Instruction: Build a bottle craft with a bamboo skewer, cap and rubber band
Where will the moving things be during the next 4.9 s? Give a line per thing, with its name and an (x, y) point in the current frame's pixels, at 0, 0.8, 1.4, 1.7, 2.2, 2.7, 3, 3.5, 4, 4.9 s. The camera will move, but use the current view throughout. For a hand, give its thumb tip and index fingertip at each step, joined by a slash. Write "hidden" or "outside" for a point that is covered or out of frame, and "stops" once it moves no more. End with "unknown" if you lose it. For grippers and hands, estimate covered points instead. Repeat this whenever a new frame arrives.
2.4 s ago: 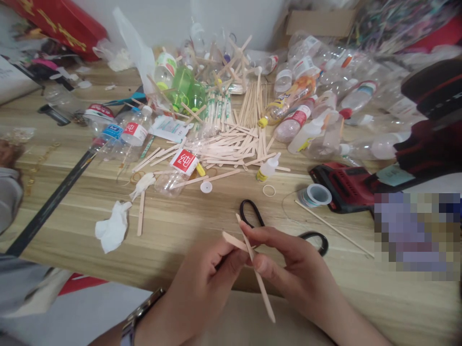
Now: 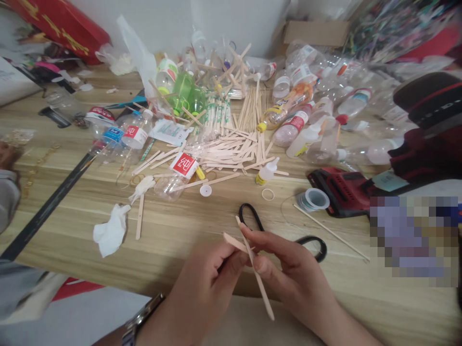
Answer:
bamboo skewer with crossed wooden sticks: (251, 256) (252, 255) (252, 255) (252, 255) (252, 254) (254, 253) (255, 256) (253, 256) (255, 256) (259, 263)
left hand: (248, 249)/(260, 266) (249, 248)/(265, 259) (249, 249)/(262, 261) (250, 249)/(263, 261) (250, 248)/(265, 261) (249, 247)/(260, 267) (251, 249)/(257, 273) (249, 250)/(267, 263) (250, 250)/(264, 264) (252, 258)/(260, 287)
right hand: (247, 260)/(237, 231) (250, 260)/(238, 231) (250, 259)/(238, 231) (250, 257)/(239, 230) (250, 258)/(238, 231) (252, 253)/(239, 228) (257, 252)/(241, 226) (249, 260)/(240, 233) (254, 253)/(242, 229) (261, 249)/(248, 226)

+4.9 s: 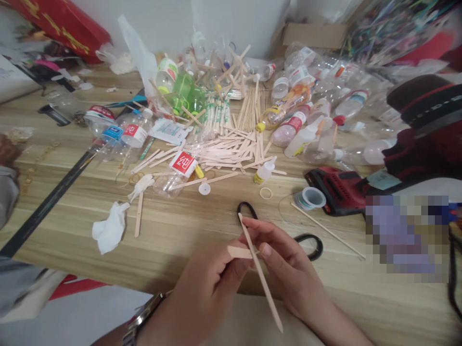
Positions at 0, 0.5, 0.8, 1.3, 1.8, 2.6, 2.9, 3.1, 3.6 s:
left hand: (249, 253)/(257, 281) (250, 253)/(262, 274) (249, 256)/(254, 282) (252, 259)/(251, 294) (252, 258)/(256, 288) (249, 250)/(252, 276) (249, 250)/(253, 273) (248, 248)/(261, 268) (247, 244)/(253, 267)
right hand: (258, 245)/(246, 222) (258, 249)/(245, 223) (260, 241)/(248, 224) (258, 235)/(251, 211) (259, 236)/(247, 214) (259, 245)/(252, 245) (272, 241)/(259, 246) (260, 256)/(254, 231) (255, 251)/(252, 226)

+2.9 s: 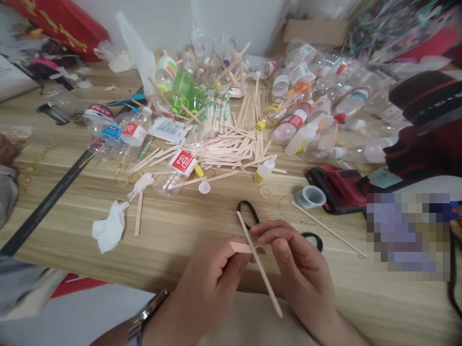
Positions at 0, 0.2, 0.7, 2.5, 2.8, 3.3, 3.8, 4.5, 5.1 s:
bamboo skewer with crossed wooden sticks: (255, 253) (255, 253) (254, 250) (255, 170) (249, 205) (310, 180) (330, 130) (350, 150) (246, 198)
white bottle cap: (204, 187) (204, 187) (204, 187) (204, 187) (213, 193) (232, 206) (235, 225) (238, 231) (234, 223)
right hand: (272, 240)/(259, 245) (260, 255)/(254, 230) (255, 249)/(252, 225) (243, 209)/(244, 208) (247, 207)/(249, 205) (285, 192)/(284, 191) (296, 154)/(301, 157) (297, 171)/(304, 178) (248, 189)/(243, 191)

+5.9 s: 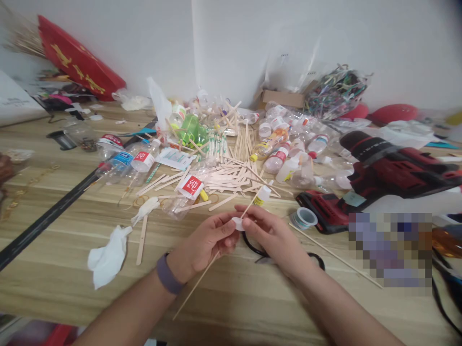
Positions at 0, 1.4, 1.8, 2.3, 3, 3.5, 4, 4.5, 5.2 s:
bamboo skewer with crossed wooden sticks: (232, 229) (262, 225) (260, 229) (237, 247) (204, 228) stops
white bottle cap: (238, 224) (276, 202) (272, 207) (246, 218) (228, 198) stops
clear plastic bottle with red and white label: (190, 190) (195, 186) (193, 185) (189, 212) (204, 246) (235, 269) (233, 261) (235, 265) (237, 257)
blue-gray spool of thin wire: (304, 219) (304, 219) (304, 219) (304, 219) (304, 219) (304, 219) (304, 219) (304, 219) (303, 234)
left hand: (240, 222)/(248, 220) (206, 196)/(198, 180) (202, 193)/(190, 172) (189, 211)/(192, 206) (207, 242)/(211, 238) (244, 269)/(240, 255) (235, 256)/(219, 234) (228, 269)/(213, 239) (297, 280)/(294, 277)
right hand: (239, 219)/(231, 212) (280, 204)/(273, 195) (275, 208)/(267, 202) (243, 217)/(240, 214) (251, 207)/(244, 203) (297, 225)/(293, 228) (301, 240)/(297, 244) (303, 241)/(297, 245) (280, 254)/(279, 266)

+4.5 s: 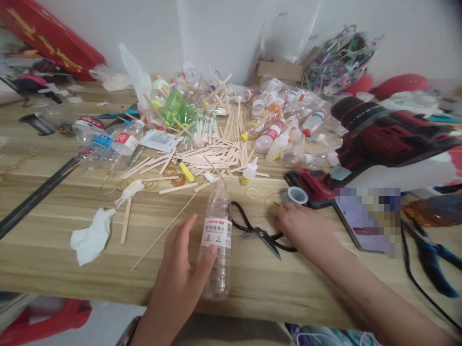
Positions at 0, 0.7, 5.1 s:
blue-gray spool of thin wire: (295, 198) (281, 209) (278, 178)
left hand: (207, 244)/(195, 217) (267, 249)/(268, 248) (225, 227)/(211, 197)
right hand: (287, 217)/(282, 221) (257, 228)/(255, 239) (240, 231)/(228, 236)

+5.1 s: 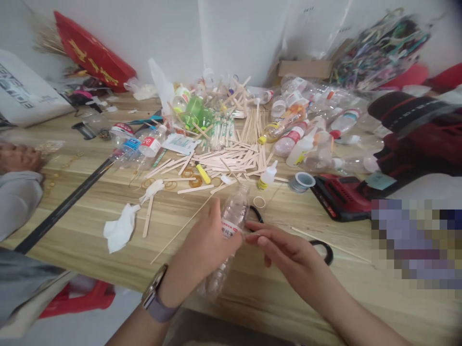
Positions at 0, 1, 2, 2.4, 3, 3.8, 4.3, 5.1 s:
clear plastic bottle with red and white label: (229, 235) (233, 254) (238, 263) (236, 263) (241, 273) (239, 277) (241, 278) (249, 289)
left hand: (240, 231)/(226, 199) (233, 218)/(222, 207) (246, 242)/(224, 214) (242, 239)/(224, 215) (246, 243)/(228, 219) (247, 250)/(232, 224) (248, 249)/(229, 223) (255, 254)/(246, 227)
right hand: (257, 236)/(243, 241) (277, 236)/(270, 240) (262, 251)/(259, 261) (270, 269)/(262, 262) (259, 265)/(255, 266) (256, 277)/(255, 262) (260, 272)/(250, 268) (259, 261)/(275, 287)

